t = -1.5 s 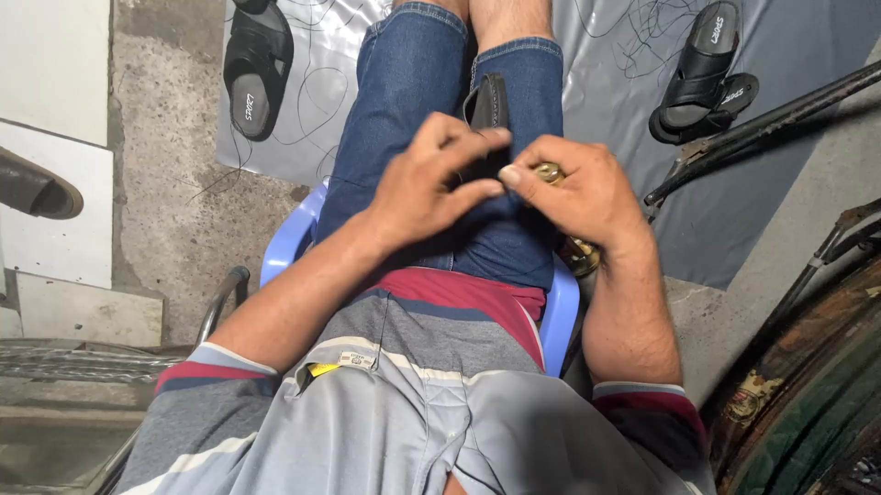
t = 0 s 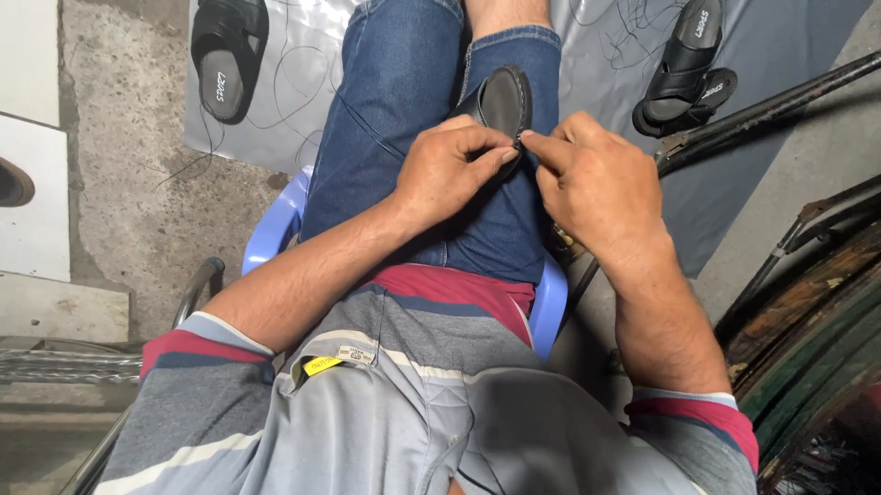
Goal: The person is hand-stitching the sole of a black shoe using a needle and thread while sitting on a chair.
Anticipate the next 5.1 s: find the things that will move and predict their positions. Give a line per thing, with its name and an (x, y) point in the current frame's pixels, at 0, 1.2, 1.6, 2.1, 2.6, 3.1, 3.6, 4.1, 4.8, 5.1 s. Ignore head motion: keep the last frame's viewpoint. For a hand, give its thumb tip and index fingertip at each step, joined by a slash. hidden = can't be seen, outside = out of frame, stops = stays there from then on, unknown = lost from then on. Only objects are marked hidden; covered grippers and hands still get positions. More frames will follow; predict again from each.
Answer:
black slide sandal: (498, 117) (502, 124) (499, 126) (508, 120) (501, 127) (494, 127) (486, 120) (473, 135) (492, 130) (485, 132)
brass-handled stitching awl: (524, 143) (509, 139) (510, 140) (525, 148) (539, 156) (553, 164) (499, 158) (690, 119) (557, 148) (567, 150)
black stitching thread: hidden hidden hidden hidden hidden (505, 154) (468, 148) (514, 145) (545, 125) (555, 129)
left hand: (508, 151)/(511, 145) (467, 185)/(488, 154) (482, 158)/(485, 151) (512, 157)/(523, 147) (488, 136)/(515, 121) (481, 157)/(494, 103) (465, 155)/(466, 116) (437, 166)/(432, 172) (493, 158)/(486, 119) (474, 140)/(488, 115)
right hand: (549, 160)/(524, 139) (529, 154)/(511, 142) (529, 157)/(513, 143) (525, 152)/(512, 140) (626, 177)/(591, 138) (508, 166)/(510, 156) (488, 153)/(476, 135) (636, 105)/(700, 42) (527, 147)/(520, 133) (534, 152)/(532, 149)

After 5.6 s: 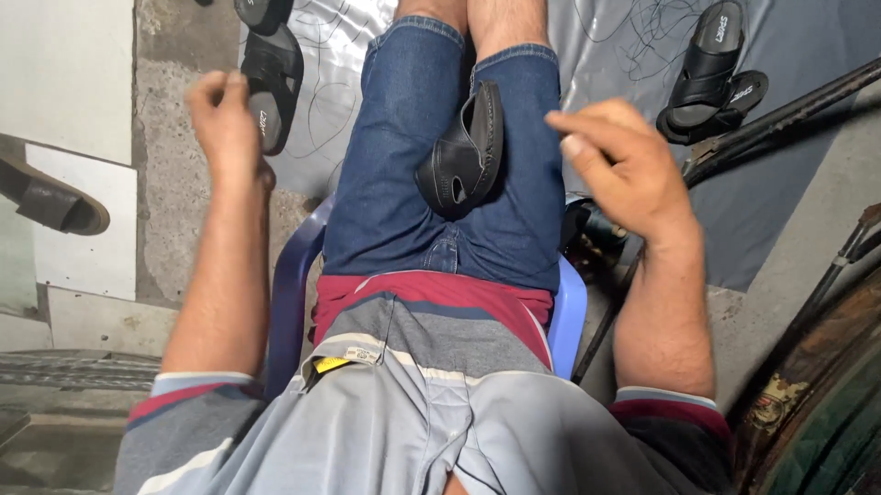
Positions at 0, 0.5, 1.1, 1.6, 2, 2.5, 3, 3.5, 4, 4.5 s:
black slide sandal: (465, 151) (477, 144) (494, 130) (493, 129) (492, 138) (493, 141) (482, 139) (481, 142) (478, 138) (469, 152)
brass-handled stitching awl: (527, 152) (493, 145) (520, 145) (511, 143) (506, 148) (528, 147) (551, 147) (543, 153) (489, 166) (595, 122)
black stitching thread: hidden hidden hidden hidden hidden hidden (537, 130) (502, 155) (455, 157) (510, 160)
left hand: (234, 78)/(228, 77) (482, 165)/(474, 152) (507, 158)/(508, 153) (503, 158)/(507, 153) (470, 161)/(476, 158) (493, 149)/(521, 128) (474, 170)/(480, 115) (467, 167)/(478, 114) (452, 167)/(458, 125) (440, 176)/(445, 185)
right hand: (570, 144)/(551, 119) (537, 159)/(500, 143) (547, 160)/(522, 140) (537, 149)/(518, 139) (528, 160)/(513, 146) (573, 175)/(545, 145) (509, 149)/(516, 134) (508, 157)/(512, 153) (473, 164)/(462, 151) (567, 116)/(583, 60)

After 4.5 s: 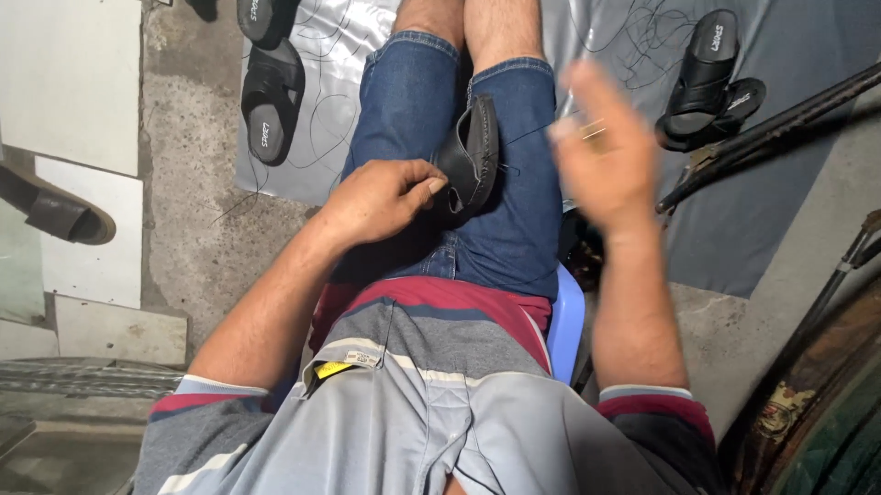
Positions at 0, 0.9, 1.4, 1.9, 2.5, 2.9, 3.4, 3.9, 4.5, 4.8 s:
black slide sandal: (467, 159) (480, 155) (479, 169) (481, 172) (465, 175) (465, 175) (475, 161) (477, 157) stops
brass-handled stitching awl: (591, 131) (546, 153) (531, 196) (527, 211) (554, 184) (498, 183) (499, 177) (500, 174) stops
black stitching thread: (507, 168) (541, 136) (531, 176) (529, 195) hidden hidden hidden hidden hidden hidden
left hand: (437, 184)/(442, 192) (471, 155)/(483, 140) (490, 210)/(480, 145) (481, 223)/(486, 170) (450, 174)/(452, 161) (378, 161)/(396, 130) (490, 187)/(489, 180) (497, 184)/(498, 177) stops
right hand: (562, 125)/(577, 70) (518, 151)/(518, 147) (502, 187)/(504, 189) (502, 203)/(507, 205) (530, 183)/(521, 177) (539, 200)/(505, 181) (539, 191)/(509, 176) (537, 201)/(512, 173) (539, 188)/(511, 168) (531, 184)/(509, 168)

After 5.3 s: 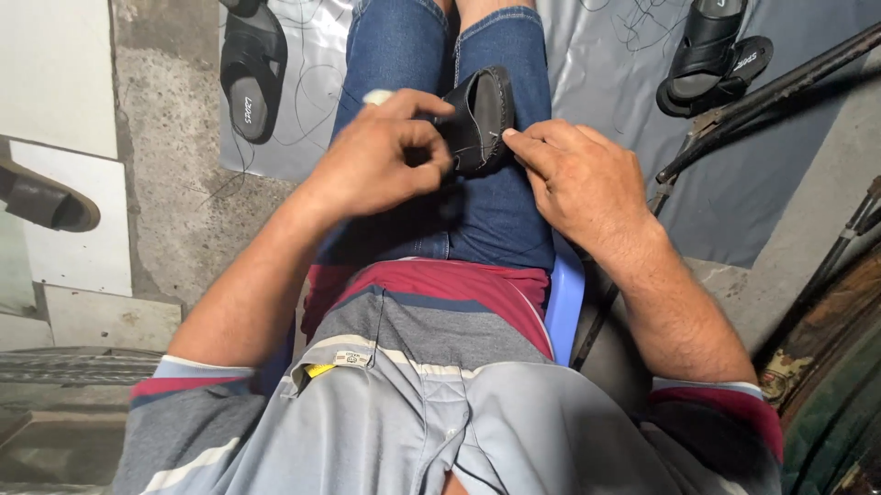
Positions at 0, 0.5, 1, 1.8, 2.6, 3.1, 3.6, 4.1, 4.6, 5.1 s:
brass-handled stitching awl: (497, 135) (530, 141) (558, 146) (777, 131) (547, 154) (575, 145) (534, 139) (492, 132) stops
black stitching thread: hidden hidden (504, 143) (524, 128) (535, 131) (570, 122) hidden hidden hidden hidden
left hand: (439, 169)/(440, 174) (479, 149)/(498, 120) (468, 147)/(470, 108) (431, 135)/(445, 127) (467, 161)/(467, 123) (465, 156)/(466, 109) (222, 78)/(203, 71) (484, 149)/(481, 133) (497, 142)/(499, 132) (499, 141)/(501, 132)
right hand: (528, 156)/(507, 134) (539, 171)/(514, 139) (518, 143)/(520, 129) (871, 68)/(866, 48) (518, 147)/(512, 137) (540, 139)/(531, 121) (551, 154)/(535, 118) (529, 142)/(504, 134) (539, 150)/(509, 130) (537, 139)/(514, 124)

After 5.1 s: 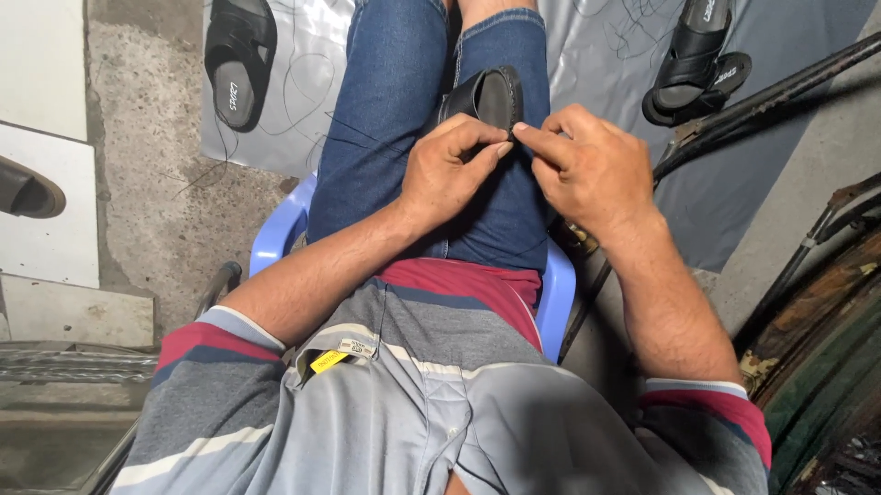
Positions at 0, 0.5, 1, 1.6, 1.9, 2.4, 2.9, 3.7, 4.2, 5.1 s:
brass-handled stitching awl: (506, 135) (509, 134) (509, 132) (564, 144) (559, 155) (526, 148) (549, 153) (553, 148) (537, 141) (503, 128)
black stitching thread: hidden hidden hidden (513, 145) (513, 154) (478, 138) (503, 146) (548, 127) (465, 101) hidden
left hand: (505, 145)/(508, 136) (454, 162)/(454, 154) (492, 150)/(510, 108) (475, 148)/(485, 114) (472, 157)/(481, 119) (469, 151)/(480, 110) (451, 176)/(454, 176) (480, 125)/(491, 112) (400, 79)/(414, 72) (492, 143)/(491, 132)
right hand: (543, 145)/(522, 129) (535, 148)/(519, 138) (530, 152)/(517, 138) (527, 141)/(529, 132) (525, 148)/(528, 165) (496, 142)/(493, 132) (523, 146)/(533, 104) (524, 137)/(520, 131) (572, 113)/(544, 126) (538, 137)/(517, 126)

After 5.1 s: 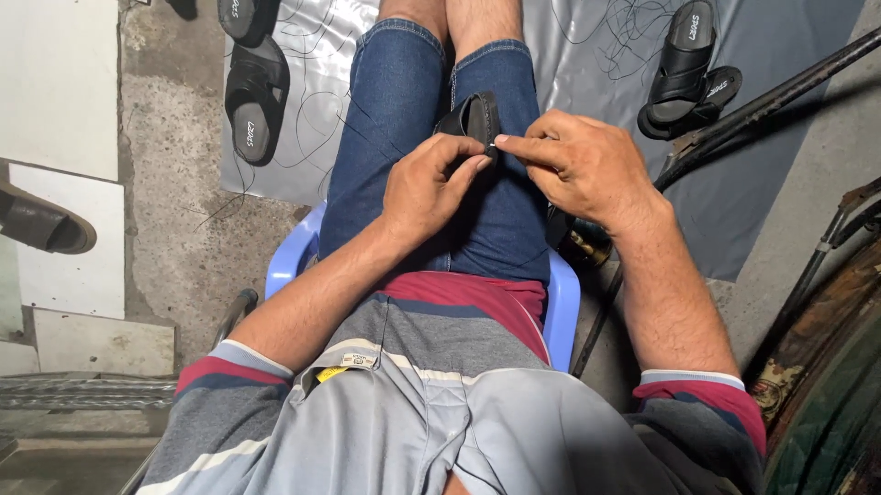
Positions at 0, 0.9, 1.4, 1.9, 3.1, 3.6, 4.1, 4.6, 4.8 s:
black slide sandal: (471, 133) (475, 126) (487, 121) (487, 133) (469, 140) (466, 135) (478, 138) (470, 139) (462, 139)
brass-handled stitching awl: (493, 144) (496, 139) (504, 140) hidden (705, 107) (534, 147) (539, 152) hidden hidden
black stitching thread: hidden hidden hidden hidden (464, 149) (524, 124) (526, 133) hidden hidden
left hand: (484, 159)/(482, 149) (498, 151)/(502, 146) (477, 156)/(483, 154) (492, 139)/(516, 114) (450, 157)/(460, 147) (449, 237)/(469, 249) (469, 143)/(480, 123) (451, 134)/(465, 133) (298, 119)/(285, 115)
right hand: (526, 151)/(505, 142) (523, 149)/(508, 138) (520, 152)/(509, 140) (584, 164)/(553, 134) (775, 44)/(747, 42) (507, 142)/(506, 139) (510, 147)/(507, 143) (527, 131)/(505, 121) (542, 142)/(528, 118)

